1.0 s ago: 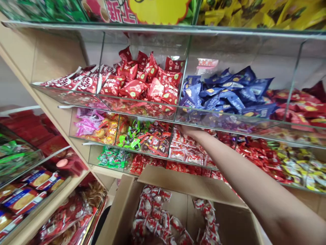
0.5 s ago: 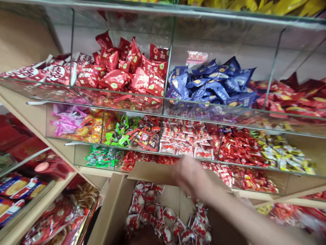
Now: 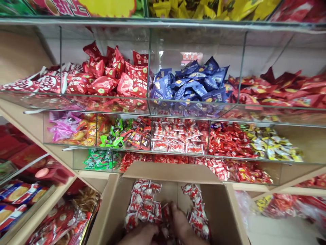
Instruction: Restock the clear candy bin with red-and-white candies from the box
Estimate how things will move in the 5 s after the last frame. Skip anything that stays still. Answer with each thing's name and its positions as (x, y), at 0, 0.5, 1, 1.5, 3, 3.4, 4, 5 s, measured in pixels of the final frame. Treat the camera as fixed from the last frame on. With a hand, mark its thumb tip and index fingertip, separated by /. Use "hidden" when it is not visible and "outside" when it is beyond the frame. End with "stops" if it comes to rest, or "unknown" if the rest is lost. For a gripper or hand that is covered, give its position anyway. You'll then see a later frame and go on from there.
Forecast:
red-and-white wrapped candy: hidden (168, 203) (177, 203) (167, 203) hidden hidden hidden hidden
red-and-white wrapped candy: hidden hidden hidden hidden hidden hidden (180, 203) (168, 197)
left hand: outside/(161, 244) (173, 212)/(174, 201) (173, 191)/(177, 190) (171, 195)/(168, 195) outside (161, 234)/(162, 217) (176, 198)/(175, 195) (168, 204)/(168, 203)

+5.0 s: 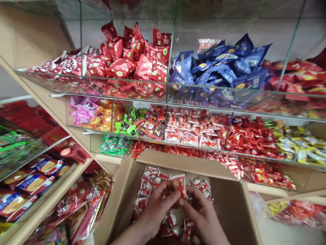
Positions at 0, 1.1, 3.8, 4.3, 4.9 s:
red-and-white wrapped candy: (179, 185) (170, 135) hidden hidden hidden
left hand: (180, 192)/(179, 190) (175, 209)/(175, 207) unknown
right hand: (181, 200)/(180, 188) (175, 138)/(174, 135) (192, 224)/(183, 208) (194, 186)/(193, 185) (196, 195)/(192, 188)

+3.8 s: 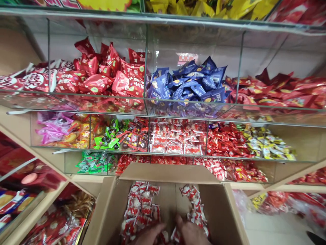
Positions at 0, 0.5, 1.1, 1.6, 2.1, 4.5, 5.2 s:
red-and-white wrapped candy: hidden (174, 200) (173, 202) (189, 171) (184, 138) hidden hidden
right hand: (186, 242)/(175, 224) (182, 200)/(181, 198) (184, 210)/(180, 202) (197, 173)/(198, 173) (183, 138)/(181, 136) (180, 228)/(182, 234) (184, 204)/(183, 196)

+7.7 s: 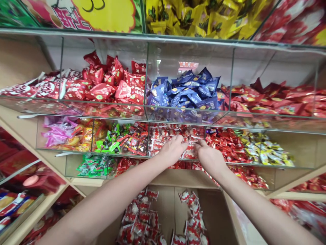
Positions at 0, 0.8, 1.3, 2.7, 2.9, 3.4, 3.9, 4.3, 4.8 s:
red-and-white wrapped candy: hidden hidden hidden hidden hidden (186, 192) (193, 199) (195, 196) (186, 144)
left hand: (183, 148)/(187, 145) (168, 157)/(173, 156) (166, 151)/(169, 151) (172, 188)/(174, 185) (176, 186)/(178, 186) (178, 185)/(181, 178) (176, 148)/(177, 145) (177, 150)/(179, 146) (173, 154)/(175, 148)
right hand: (198, 149)/(197, 149) (195, 149)/(192, 149) (192, 146)/(189, 148) (180, 182)/(180, 172) (183, 173)/(181, 179) (185, 179)/(183, 184) (196, 198)/(194, 204) (199, 190)/(197, 193) (189, 146)/(184, 146)

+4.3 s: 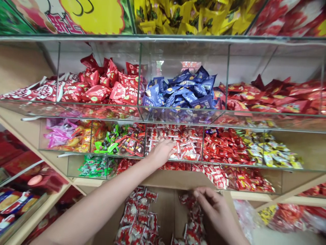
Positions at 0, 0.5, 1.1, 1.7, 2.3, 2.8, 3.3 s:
red-and-white wrapped candy: (192, 199) (184, 145) (181, 148) (183, 148) (182, 158) (180, 150) (192, 146)
left hand: (175, 151)/(177, 147) (170, 156)/(173, 150) (179, 163)/(178, 150) (178, 160)/(179, 148) (188, 163)/(187, 156) (182, 154)/(182, 146) (187, 147)/(192, 144)
right hand: (196, 193)/(194, 197) (188, 147)/(183, 147) (184, 147)/(182, 149) (187, 145)/(185, 146) (191, 160)/(189, 163) (197, 170)/(195, 167) (195, 163)/(189, 158)

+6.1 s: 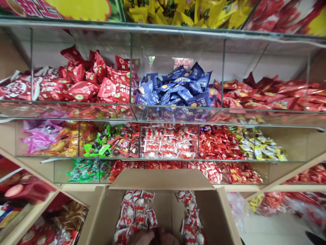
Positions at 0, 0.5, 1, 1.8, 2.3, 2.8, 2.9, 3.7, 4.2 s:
red-and-white wrapped candy: hidden hidden (164, 237) (172, 215) (169, 216) (162, 209) (160, 209) (165, 155) (160, 150)

